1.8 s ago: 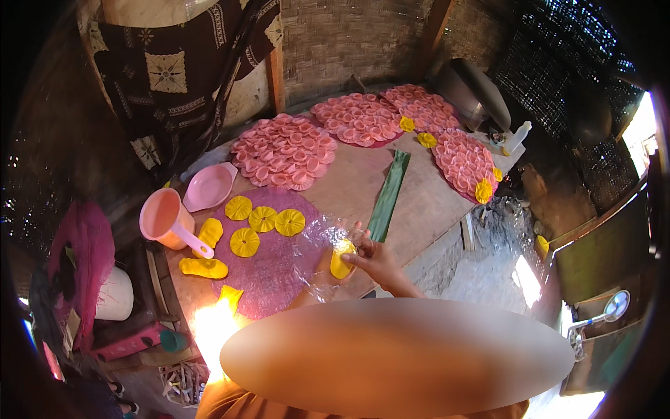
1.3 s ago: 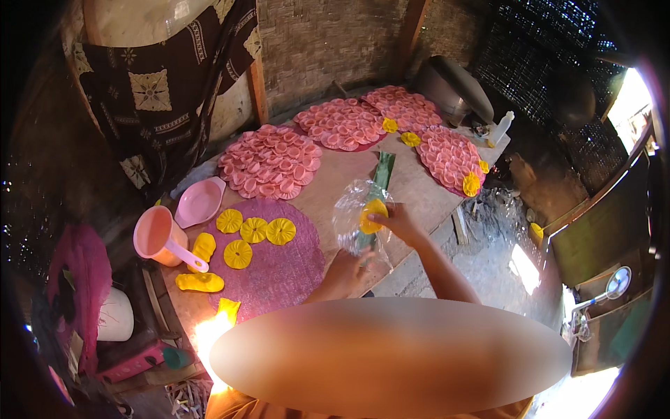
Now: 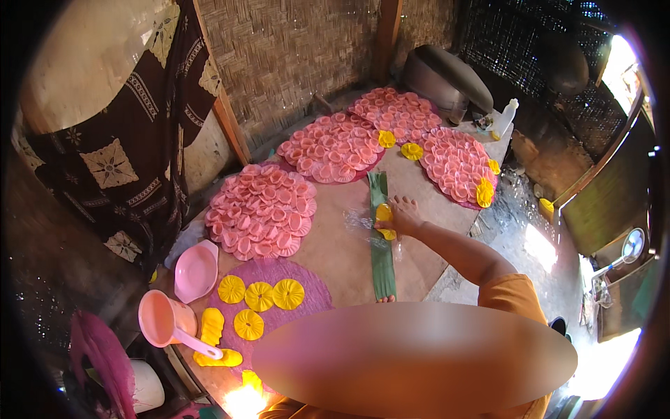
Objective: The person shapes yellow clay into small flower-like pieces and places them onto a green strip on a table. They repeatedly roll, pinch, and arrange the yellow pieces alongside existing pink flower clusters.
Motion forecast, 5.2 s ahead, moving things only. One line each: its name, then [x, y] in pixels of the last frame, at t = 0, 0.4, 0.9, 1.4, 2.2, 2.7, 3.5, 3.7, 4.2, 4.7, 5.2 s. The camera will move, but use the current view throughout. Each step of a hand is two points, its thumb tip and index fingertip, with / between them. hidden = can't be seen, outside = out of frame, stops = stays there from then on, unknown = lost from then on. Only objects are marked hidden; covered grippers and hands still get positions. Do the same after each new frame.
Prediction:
yellow clay lump: [385, 220] [382, 191] [379, 263] [395, 221] [373, 240] stops
clear plastic sheet: [368, 226] [373, 196] [355, 253] [357, 317] stops
left hand: [405, 320]/[394, 301] [405, 315]/[394, 297] [343, 247]/[339, 241] [341, 258]/[336, 242] [343, 264]/[345, 260] [309, 270]/[329, 259] [350, 288]/[351, 276] [353, 297]/[343, 292] [344, 306]/[317, 276] [271, 313]/[261, 296] [270, 320]/[281, 305]
right hand: [375, 230]/[388, 204] [372, 195]/[385, 172] [376, 235]/[370, 241] [407, 219]/[406, 219] [378, 241]/[380, 238] [356, 258]/[347, 259] [370, 283]/[357, 269] [372, 293]/[364, 286] [347, 305]/[330, 282] [330, 308]/[302, 304] [323, 281]/[304, 287]

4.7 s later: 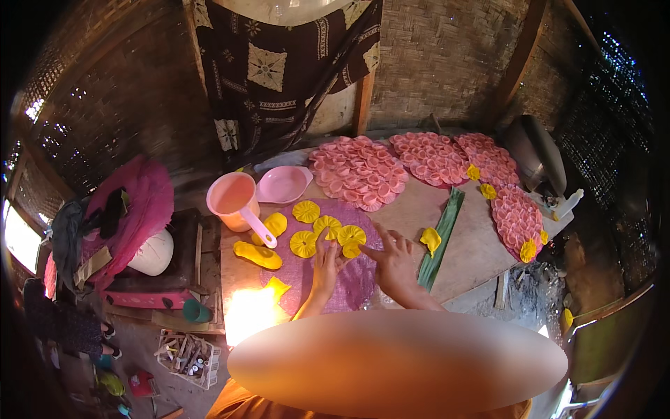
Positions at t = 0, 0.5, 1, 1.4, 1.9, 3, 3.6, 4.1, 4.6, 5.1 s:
yellow clay lump: [430, 240] [430, 240] [430, 240] [430, 240] [430, 240] [430, 240] [428, 240] [430, 253] [440, 261] [440, 256]
clear plastic sheet: [385, 296] [385, 296] [385, 296] [385, 296] [385, 296] [385, 296] [385, 296] [403, 268] [431, 255] [419, 246]
ribbed yellow clay disc: [351, 238] [351, 238] [352, 238] [348, 253] [383, 270] [488, 182] [481, 180] stops
left hand: [330, 243]/[327, 231] [323, 252]/[333, 251] [326, 253]/[334, 250] [337, 250]/[344, 248] [380, 273]/[380, 265] [423, 240]/[417, 226] [371, 261]/[361, 244] [397, 239]/[390, 235] [428, 309]/[429, 290] [428, 314]/[428, 295]
right hand: [381, 261]/[363, 246] [378, 249]/[361, 245] [372, 247]/[355, 239] [374, 263]/[350, 252] [400, 273]/[397, 247] [484, 183]/[496, 168] [429, 243]/[431, 229] [432, 239]/[412, 246] [433, 255]/[436, 252] [428, 262]/[443, 249]

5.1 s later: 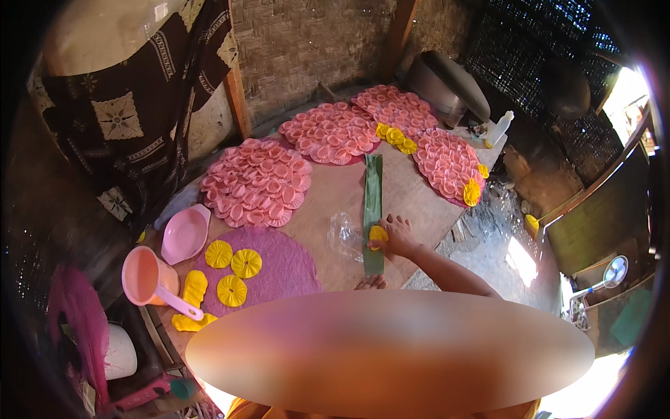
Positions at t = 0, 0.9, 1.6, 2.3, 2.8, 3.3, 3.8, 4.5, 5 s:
yellow clay lump: [378, 237] [366, 186] [369, 230] [375, 230] stops
clear plastic sheet: [352, 235] [355, 207] [325, 281] stops
left hand: [391, 301]/[382, 281] [374, 271]/[364, 255] [340, 223]/[348, 221] [304, 235]/[322, 226] [335, 240]/[330, 235] [349, 255]/[339, 236] [313, 256]/[306, 245] [248, 294]/[252, 282] [247, 313]/[253, 303]
right hand: [368, 247]/[379, 225] [356, 191]/[363, 172] [376, 217]/[371, 216] [361, 227]/[357, 221] [349, 236]/[348, 229] [357, 251]/[354, 243] [351, 254]/[330, 250] [270, 271]/[268, 262] [275, 277]/[267, 277]

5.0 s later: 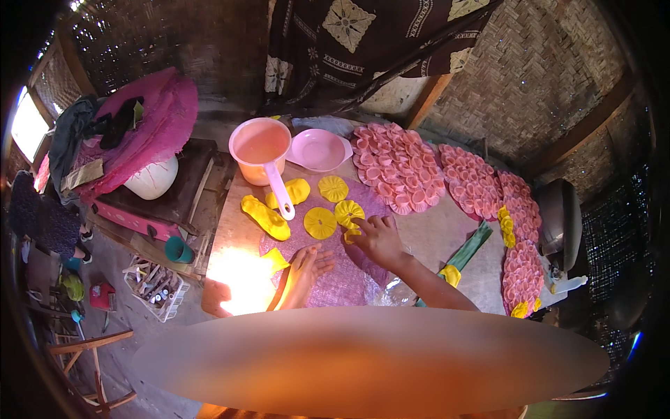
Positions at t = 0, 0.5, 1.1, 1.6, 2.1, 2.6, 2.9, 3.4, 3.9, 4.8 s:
yellow clay lump: [450, 275] [450, 275] [450, 275] [450, 275] [450, 275] [450, 275] [450, 275] [450, 275] [450, 275] [434, 293]
ribbed yellow clay disc: [319, 223] [319, 223] [319, 223] [338, 215] [394, 257] [440, 271] [456, 277] [501, 250] [496, 216] [501, 218]
left hand: [310, 249]/[317, 246] [313, 250]/[319, 246] [315, 250]/[320, 245] [307, 243]/[320, 243] [359, 230]/[389, 247] [418, 240]/[432, 251] [449, 248]/[451, 251] [431, 248]/[436, 254] [420, 260]/[427, 262] [422, 254]/[433, 252]
right hand: [359, 243]/[353, 238] [370, 254]/[356, 242] [340, 228]/[322, 218] [350, 226]/[341, 207] [405, 277]/[392, 255] [456, 275]/[466, 246] [454, 279]/[467, 251] [498, 250]/[517, 233] [497, 219]/[510, 207] [439, 291]/[438, 278]

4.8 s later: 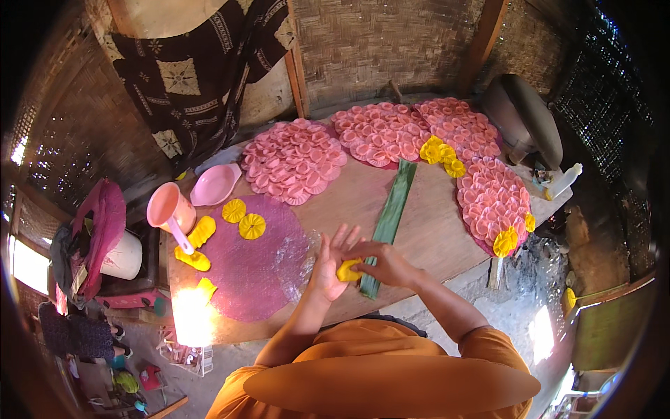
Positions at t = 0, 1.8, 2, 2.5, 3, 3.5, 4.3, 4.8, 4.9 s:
yellow clay lump: [349, 270] [325, 273] [340, 280] [379, 266] [386, 261] [407, 219] [423, 232] [356, 241] [374, 233]
clear plastic sheet: [301, 260] [303, 259] [331, 253] [358, 257] [356, 262] [382, 216] [360, 268] [368, 266] [368, 266]
left hand: [322, 235]/[345, 226] [317, 239]/[334, 232] [340, 245]/[352, 241] [358, 324]/[362, 296] [364, 329]/[361, 300] [362, 327]/[358, 303] [353, 254]/[355, 235] [343, 252]/[343, 244] [335, 248]/[336, 243]
right hand: [358, 265]/[349, 253] [313, 269]/[327, 261] [339, 273]/[356, 260] [366, 270]/[385, 262] [369, 273]/[397, 251] [394, 220]/[417, 204] [417, 232]/[428, 227] [362, 237]/[365, 233] [366, 239]/[375, 231]

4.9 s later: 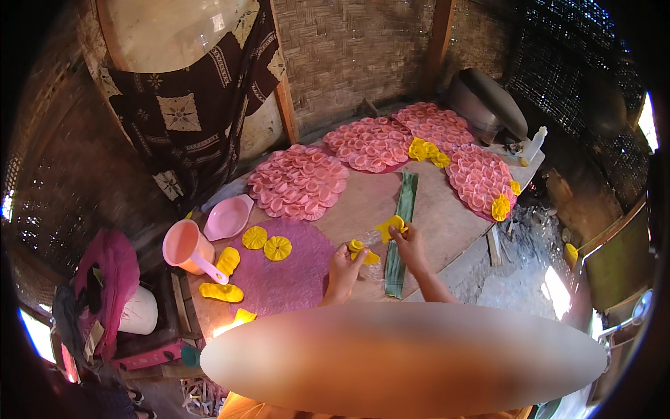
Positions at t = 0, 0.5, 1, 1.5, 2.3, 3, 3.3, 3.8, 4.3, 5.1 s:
yellow clay lump: [392, 227] [396, 239] [396, 239] [396, 239] [396, 239] [396, 239] [396, 239] [396, 239] [394, 241] [392, 245]
ribbed yellow clay disc: [254, 238] [254, 238] [254, 238] [254, 238] [254, 238] [258, 237] [255, 231] [317, 255] [381, 236] [449, 153]
left hand: [361, 248]/[360, 244] [337, 243]/[340, 239] [345, 254]/[343, 245] [321, 258]/[328, 246] [283, 268]/[289, 257] [285, 278]/[286, 271] [272, 275]/[277, 266] [281, 256]/[302, 249] [341, 233]/[350, 225] [393, 253]/[388, 234]
right hand: [386, 234]/[390, 226] [366, 234]/[360, 233] [353, 249]/[341, 228] [328, 245]/[327, 241] [320, 242]/[305, 243] [279, 236]/[266, 235] [279, 231]/[264, 229] [347, 260]/[322, 256] [388, 243]/[378, 214] [442, 161]/[452, 146]

